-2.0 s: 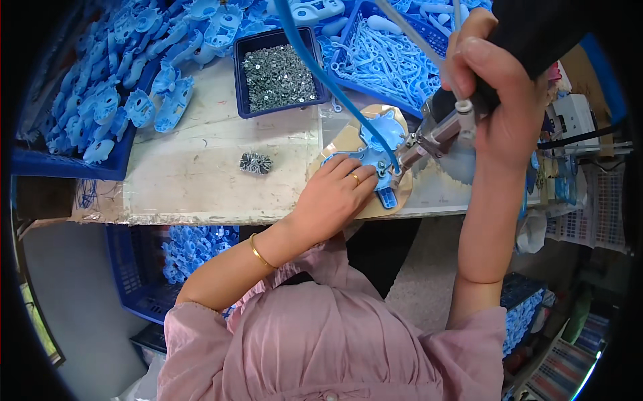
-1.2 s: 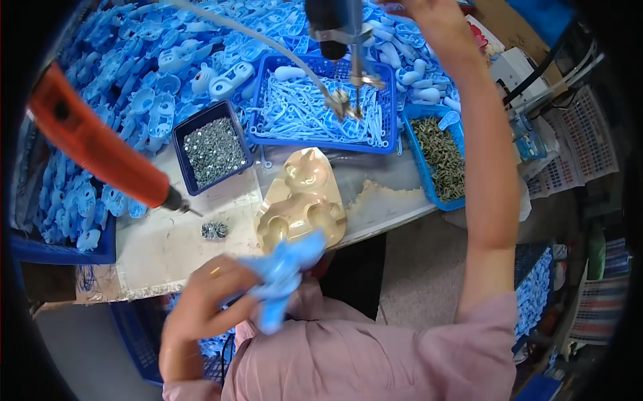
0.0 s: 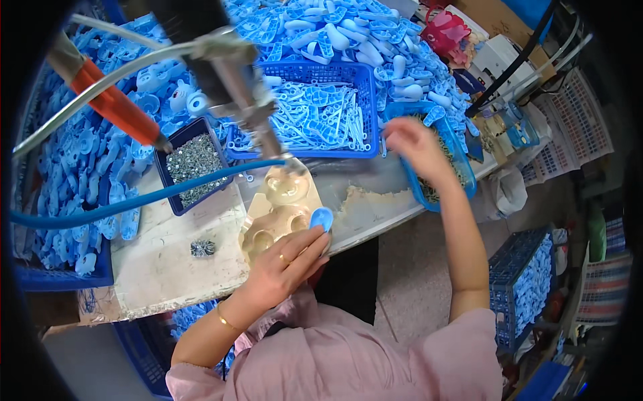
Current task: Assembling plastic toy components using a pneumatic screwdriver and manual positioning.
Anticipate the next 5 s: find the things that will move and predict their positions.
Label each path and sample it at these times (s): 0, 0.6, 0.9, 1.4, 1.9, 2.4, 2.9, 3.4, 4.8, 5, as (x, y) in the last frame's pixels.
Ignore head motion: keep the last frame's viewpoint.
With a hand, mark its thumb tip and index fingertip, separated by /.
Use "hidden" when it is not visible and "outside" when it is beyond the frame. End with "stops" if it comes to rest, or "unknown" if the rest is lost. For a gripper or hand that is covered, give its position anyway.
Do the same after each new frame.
blue cat-shaped toy shell: (127, 215) (127, 215) (127, 215) (127, 215) (125, 216) (179, 271) (261, 226) (276, 218) (285, 213) (285, 213)
small blue toy leg: (320, 220) (298, 229) (296, 229) (302, 232) (308, 235) (313, 238) stops
small blue toy leg: (434, 115) (361, 132) (316, 206) (267, 244) (261, 252) (268, 260) stops
left hand: (321, 257)/(328, 236) (311, 261)/(307, 240) (316, 260)/(310, 238) (297, 287)/(291, 276) (141, 237)/(134, 229) (206, 293)/(201, 281) (273, 261)/(258, 225) (280, 253)/(268, 214) (308, 224)/(314, 217) (305, 229)/(314, 233)
right hand: (388, 141)/(386, 127) (364, 128)/(368, 106) (321, 197)/(316, 176) (273, 238)/(268, 220) (269, 235)/(263, 223) (274, 205)/(272, 197) (299, 245)/(283, 237) (301, 249)/(283, 241) (343, 229)/(343, 219) (439, 168)/(439, 163)

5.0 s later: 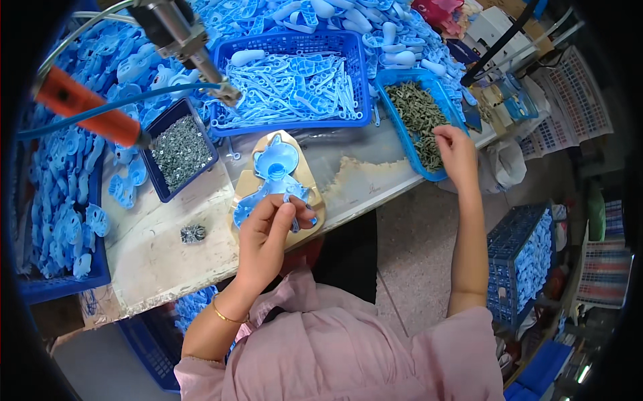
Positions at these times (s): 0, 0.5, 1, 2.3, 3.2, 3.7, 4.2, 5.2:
orange electric screwdriver: (88, 108) (88, 108) (88, 108) (88, 108) (88, 108) (88, 108) (84, 130) (186, 86)
blue cat-shaped toy shell: (271, 188) (271, 188) (271, 188) (271, 188) (272, 199) (271, 199) (202, 233) (202, 233)
thin blue rod with eyelet: (287, 200) (298, 202) (304, 199) (305, 216) (269, 207) (275, 207) (270, 208) (260, 211)
small metal spring: hidden (432, 124) (383, 131) (303, 205) (293, 198) hidden hidden hidden
left hand: (290, 207)/(300, 210) (297, 212)/(308, 214) (301, 212)/(312, 213) (301, 222)/(300, 218) (261, 218)/(251, 205) (266, 211)/(258, 212) (205, 206)/(202, 200) (229, 199)/(219, 195)
right hand: (432, 136)/(431, 131) (430, 123)/(431, 121) (392, 125)/(383, 120) (305, 206)/(303, 203) (293, 197)/(287, 186) (297, 192)/(291, 186) (57, 154)/(61, 108) (138, 171)/(136, 145)

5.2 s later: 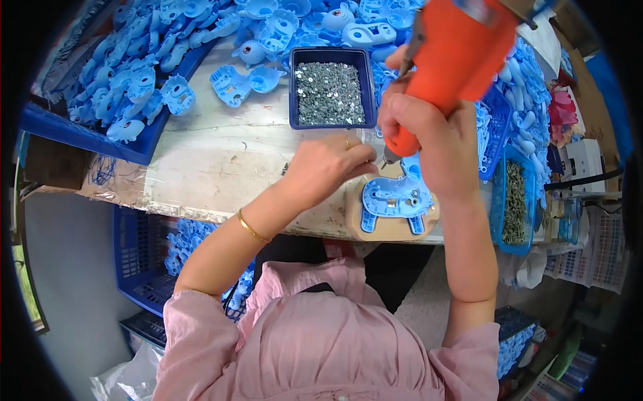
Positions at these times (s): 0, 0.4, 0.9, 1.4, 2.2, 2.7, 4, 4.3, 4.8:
black pneumatic screwdriver: (438, 57) (438, 57) (438, 57) (438, 57) (438, 57) (516, 140) (474, 43) stops
orange electric screwdriver: (447, 65) (473, 99) (452, 119) (448, 131) (272, 6) stops
blue cat-shaped toy shell: (399, 192) (399, 192) (391, 198) (391, 202) (428, 194) (422, 187) (387, 238) (212, 276) hidden
small blue toy leg: (416, 225) (416, 225) (416, 225) (416, 225) (416, 225) (416, 225) (333, 281) hidden hidden
small blue toy leg: hidden hidden hidden hidden hidden hidden hidden (511, 106) (447, 198)
left hand: (372, 169)/(365, 159) (387, 194)/(383, 182) (385, 215)/(385, 170) (385, 199)/(382, 169) (391, 229)/(404, 201) (398, 221)/(403, 206) (312, 265)/(314, 249) (206, 293)/(193, 258) (402, 253)/(439, 239)
right hand: (396, 95)/(388, 65) (412, 123)/(404, 92) (400, 145)/(395, 122) (391, 153)/(393, 151) unknown

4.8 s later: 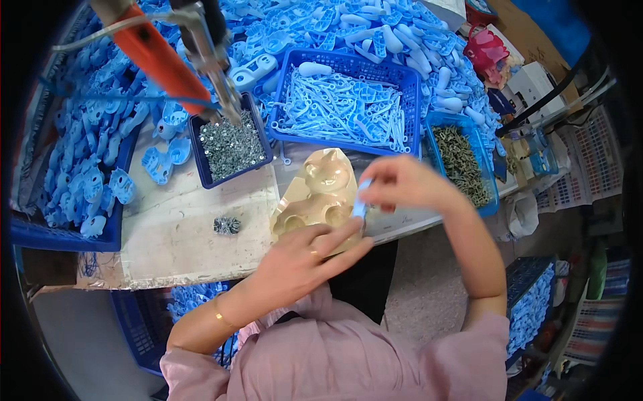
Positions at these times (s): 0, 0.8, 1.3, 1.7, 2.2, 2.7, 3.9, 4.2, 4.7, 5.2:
blue cat-shaped toy shell: (173, 115) (173, 115) (173, 115) (173, 115) (165, 158) (314, 218) (324, 207) (325, 206) (327, 200) (317, 201)
small blue toy leg: (361, 198) (325, 226) (295, 223) (295, 245) stops
small blue toy leg: hidden (448, 87) (342, 219) (348, 231) stops
thin blue rod with eyelet: hidden hidden hidden hidden hidden hidden hidden (383, 118) (378, 134) (352, 219)
left hand: (332, 266)/(359, 243) (318, 259)/(331, 238) (308, 261)/(309, 238) (200, 162)/(191, 144) (174, 195)/(160, 188) (294, 256)/(290, 237) (308, 245)/(304, 202) (314, 240)/(314, 202) (330, 224)/(327, 183) (343, 233)/(352, 218)
right hand: (364, 188)/(365, 189) (442, 92)/(445, 88) (332, 229)/(335, 210) (341, 203)/(343, 190) (351, 202)/(349, 199) (344, 210)/(340, 202) (382, 135)/(383, 130) (388, 122)/(385, 115) (391, 128)/(390, 120) (458, 166)/(462, 162)

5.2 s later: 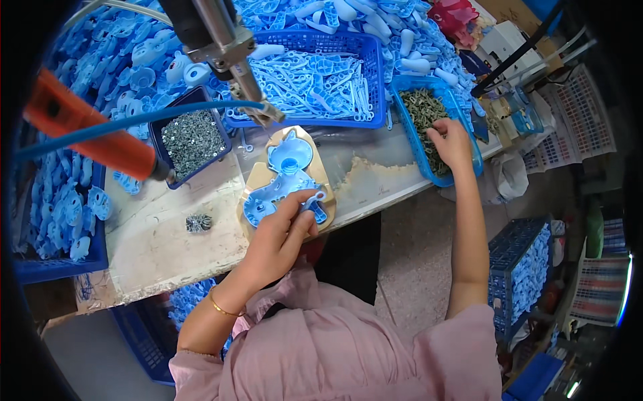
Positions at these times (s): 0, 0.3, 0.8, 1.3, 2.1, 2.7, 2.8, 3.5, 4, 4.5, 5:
orange electric screwdriver: (90, 128) (90, 128) (90, 128) (90, 128) (90, 128) (107, 127) (108, 127) (125, 127) (197, 61) (211, 56) (232, 48)
blue cat-shaped toy shell: (281, 185) (281, 185) (281, 185) (281, 185) (282, 194) (285, 193) (285, 192) (237, 212) stops
thin blue rod with eyelet: (313, 199) (313, 203) (330, 194) (321, 203) (278, 201) (282, 202) (282, 201) (264, 206) stops
small metal spring: hidden (431, 121) (342, 183) (319, 193) (303, 193) hidden hidden hidden hidden hidden hidden
left hand: (307, 215)/(315, 198) (307, 218)/(314, 200) (323, 203)/(316, 200) (316, 207)/(307, 209) (276, 221)/(260, 190) (272, 211)/(263, 202) (272, 211)/(264, 204) (212, 204)/(206, 194) (201, 159)/(190, 155) (201, 158)/(194, 157) (225, 173)/(221, 169)
right hand: (429, 129)/(434, 124) (430, 120)/(432, 121) (349, 176)/(341, 170) (324, 189)/(319, 186) (306, 195)/(306, 182) (306, 192)/(303, 184) (306, 189)/(302, 182) (65, 179)/(75, 118) (145, 153)/(147, 127) (155, 145)/(157, 117) (163, 134)/(163, 108)

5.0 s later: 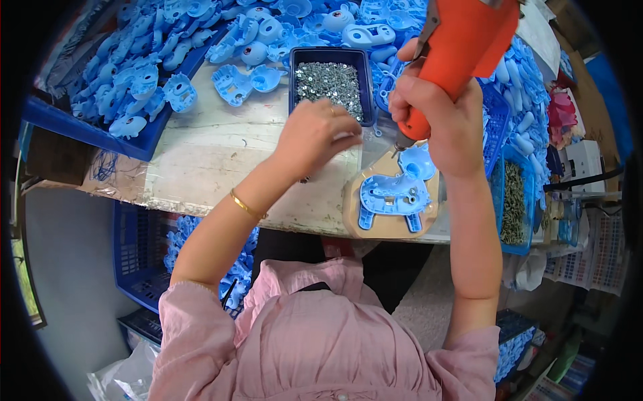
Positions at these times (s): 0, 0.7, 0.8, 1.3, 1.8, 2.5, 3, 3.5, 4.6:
black pneumatic screwdriver: (432, 69) (432, 69) (432, 69) (432, 69) (432, 69) (432, 69) (432, 69) (432, 69) (493, 125)
orange electric screwdriver: (454, 55) (468, 90) (459, 100) (444, 115) (429, 121) (446, 111) (439, 113) (267, 37) (267, 37)
blue cat-shaped toy shell: (396, 190) (396, 190) (396, 196) (388, 196) (385, 196) (383, 196) (388, 197) (408, 192) (419, 187)
left hand: (356, 141)/(352, 135) (386, 198)/(385, 176) (383, 206)/(383, 170) (376, 214)/(375, 169) (377, 212)/(377, 171) (377, 213)/(377, 170) (381, 213)/(377, 168) (378, 224)/(381, 208) (393, 216)/(398, 208)
right hand: (403, 82)/(396, 56) (404, 130)/(396, 93) (397, 141)/(394, 106) (389, 147)/(391, 123) (379, 151)/(389, 125) (390, 145)/(393, 122) (387, 143)/(391, 132) unknown

